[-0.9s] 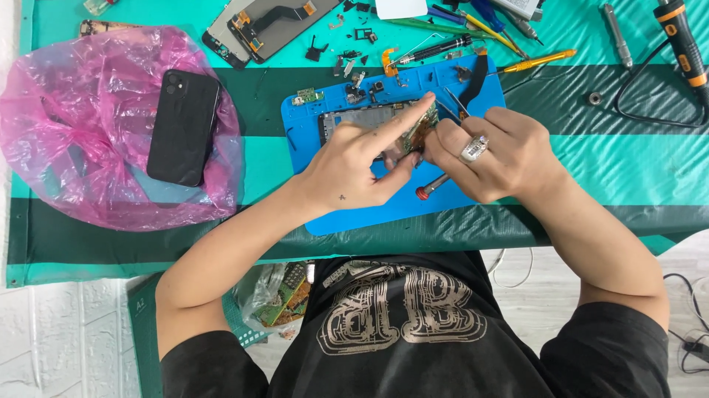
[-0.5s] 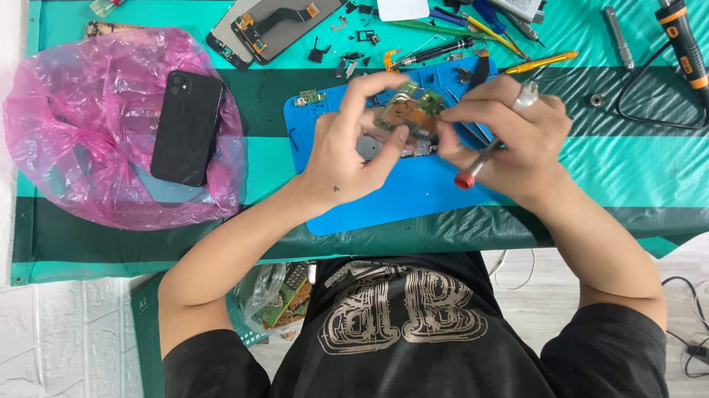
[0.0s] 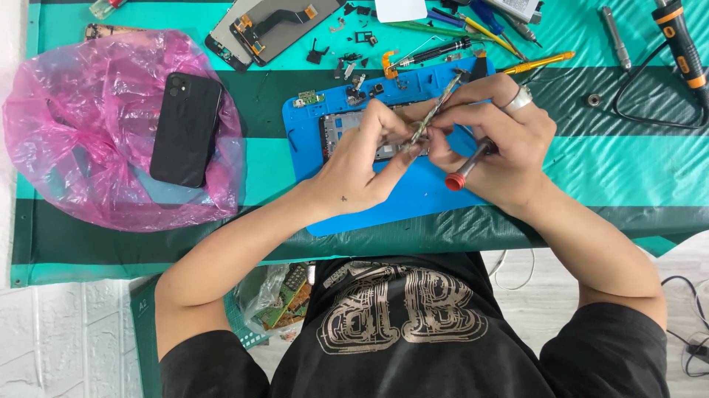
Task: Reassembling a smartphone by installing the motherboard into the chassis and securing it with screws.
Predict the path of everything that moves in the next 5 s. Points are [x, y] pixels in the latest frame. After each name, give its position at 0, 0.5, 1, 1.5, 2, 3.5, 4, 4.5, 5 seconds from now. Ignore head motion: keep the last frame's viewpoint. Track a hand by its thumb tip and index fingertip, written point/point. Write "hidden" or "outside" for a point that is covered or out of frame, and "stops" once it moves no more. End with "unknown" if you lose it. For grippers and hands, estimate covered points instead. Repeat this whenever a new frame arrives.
green smartphone motherboard: [432, 114] [425, 127] [431, 130] [431, 131] [431, 130] [428, 129] [427, 136] [420, 125] [424, 132]
red-capped precision screwdriver: [469, 166] [451, 178] [451, 181] [451, 183] [461, 185] [450, 193] [454, 199] [461, 195] [454, 191]
left hand: [417, 152]/[402, 138] [419, 174]/[413, 147] [424, 169]/[424, 155] [426, 173]/[421, 151] [423, 170]/[420, 150] [425, 171]/[416, 152] [422, 176]/[417, 157] [419, 169]/[410, 148] [411, 169]/[411, 151]
right hand: [429, 121]/[437, 125] [427, 132]/[438, 136] [437, 135]/[438, 136] [434, 145]/[434, 140] [434, 142]/[439, 145] [437, 141]/[444, 151] [437, 151]/[442, 158] [428, 141]/[433, 150] [426, 144]/[432, 150]

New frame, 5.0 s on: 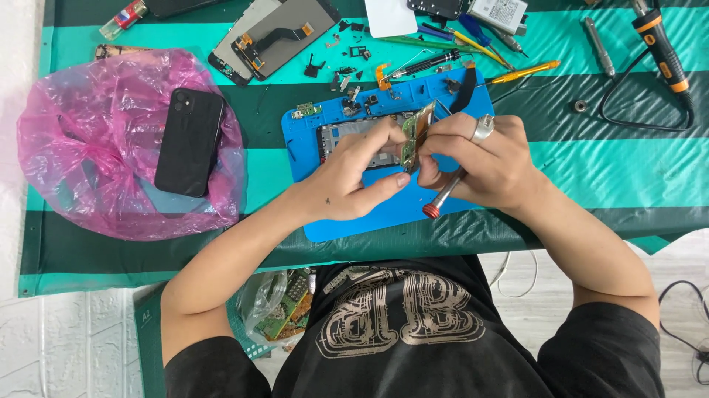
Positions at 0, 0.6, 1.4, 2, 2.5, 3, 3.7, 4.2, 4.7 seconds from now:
green smartphone motherboard: [415, 138] [406, 131] [405, 132] [407, 138] [411, 127] [413, 129] [398, 110] stops
red-capped precision screwdriver: [445, 193] [457, 188] [460, 175] [469, 183] [461, 171] [476, 145] [508, 128] [494, 135] [496, 129]
left hand: [404, 173]/[403, 156] [411, 170]/[411, 90] [409, 164]/[412, 94] [410, 170]/[412, 106] [411, 164]/[417, 81] [409, 162]/[415, 77] [396, 144]/[392, 58] [397, 145]/[387, 57] [397, 144]/[386, 56]
right hand: [417, 149]/[423, 155] [424, 143]/[421, 139] [435, 131]/[427, 130] [429, 139]/[429, 136] [434, 135]/[430, 132] [436, 120]/[437, 124] [450, 101]/[459, 103] [438, 113]/[450, 114] [433, 114]/[445, 110]

